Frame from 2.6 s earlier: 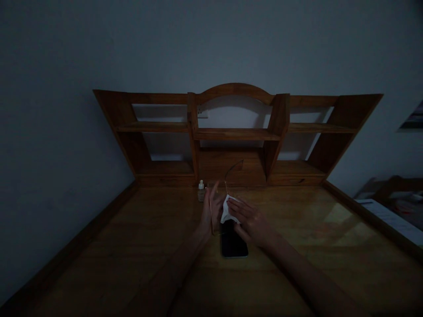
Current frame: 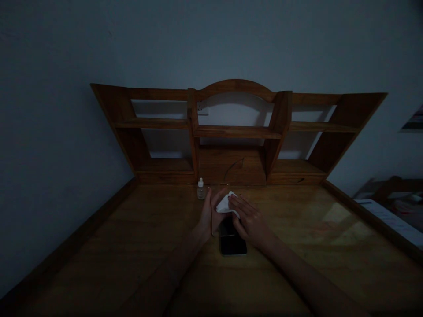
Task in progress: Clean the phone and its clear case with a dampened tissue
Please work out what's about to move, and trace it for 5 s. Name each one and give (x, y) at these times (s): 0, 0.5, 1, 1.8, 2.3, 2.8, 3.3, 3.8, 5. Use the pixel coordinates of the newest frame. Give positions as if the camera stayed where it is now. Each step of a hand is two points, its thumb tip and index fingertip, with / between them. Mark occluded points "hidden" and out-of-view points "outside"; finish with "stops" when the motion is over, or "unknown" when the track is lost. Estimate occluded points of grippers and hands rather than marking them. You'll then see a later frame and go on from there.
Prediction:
clear phone case: (223, 210) (220, 209) (215, 207) (216, 207) (217, 206) (224, 212) (231, 219) (232, 217) (220, 208)
white tissue: (226, 204) (226, 213) (220, 222) (216, 224) (223, 220) (223, 210) (232, 201) (237, 202) (217, 224)
left hand: (212, 189)/(226, 188) (208, 189)/(224, 188) (201, 189)/(218, 186) (204, 187)/(222, 187) (207, 187)/(221, 184) unknown
right hand: (235, 218)/(226, 205) (235, 226)/(225, 216) (233, 235)/(220, 228) (229, 237)/(214, 230) (233, 232)/(221, 223) (229, 222)/(219, 208) (235, 209)/(229, 196) (238, 210)/(233, 207) (224, 234)/(212, 222)

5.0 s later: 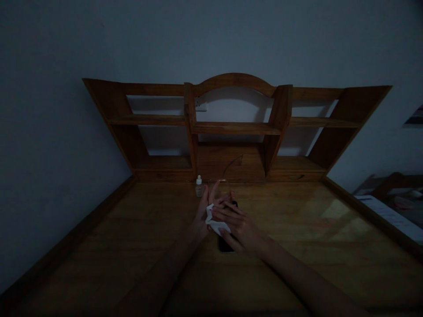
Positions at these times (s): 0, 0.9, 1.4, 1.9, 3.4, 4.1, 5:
clear phone case: (219, 205) (218, 205) (218, 206) (228, 204) (223, 202) (231, 209) (223, 203)
white tissue: (215, 221) (227, 216) hidden hidden (222, 207) (239, 190) (219, 210)
left hand: (211, 186)/(221, 182) (208, 186)/(227, 187) (221, 193)/(225, 193) (225, 199)/(227, 188) (214, 189)/(218, 183) (222, 191)/(234, 189) (216, 192)/(220, 184)
right hand: (222, 232)/(210, 219) (234, 222)/(229, 223) unknown

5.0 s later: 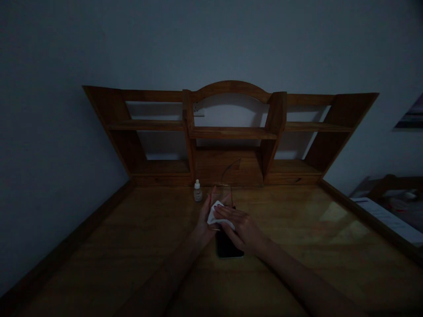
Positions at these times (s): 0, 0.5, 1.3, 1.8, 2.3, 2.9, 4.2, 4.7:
clear phone case: (221, 208) (233, 221) (221, 207) (224, 211) (218, 206) (218, 205) (219, 205) (228, 213)
white tissue: (217, 215) (229, 198) (221, 226) (223, 204) (215, 225) (224, 214) (216, 220) (224, 201)
left hand: (214, 196)/(218, 188) (221, 198)/(237, 197) (209, 192)/(214, 186) (216, 195)/(220, 188) (208, 193)/(213, 187) (208, 193)/(213, 188) (210, 195)/(214, 186) (219, 195)/(228, 188)
right hand: (224, 227)/(213, 214) (230, 210)/(224, 194) (232, 233)/(216, 228) (229, 215)/(220, 201) (226, 236)/(209, 228) (232, 222)/(219, 213) (227, 230)/(214, 220) (229, 214)/(221, 198)

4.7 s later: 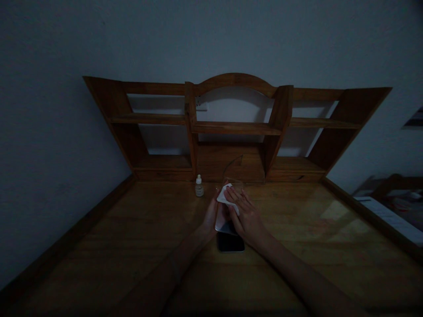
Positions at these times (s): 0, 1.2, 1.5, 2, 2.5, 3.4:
clear phone case: (229, 208) (222, 200) (229, 210) (232, 221) (231, 219) (220, 200)
white tissue: (226, 196) (230, 199) (239, 188) (242, 189) (238, 190) (225, 202)
left hand: (220, 190)/(229, 184) (218, 190)/(217, 180) (228, 196)/(231, 188) (224, 194)/(238, 193) (224, 192)/(238, 192) (211, 187)/(214, 182)
right hand: (231, 209)/(223, 193) (237, 210)/(227, 197) (244, 200)/(238, 184) (244, 198)/(237, 185) (242, 199)/(235, 185) (233, 213)/(223, 199)

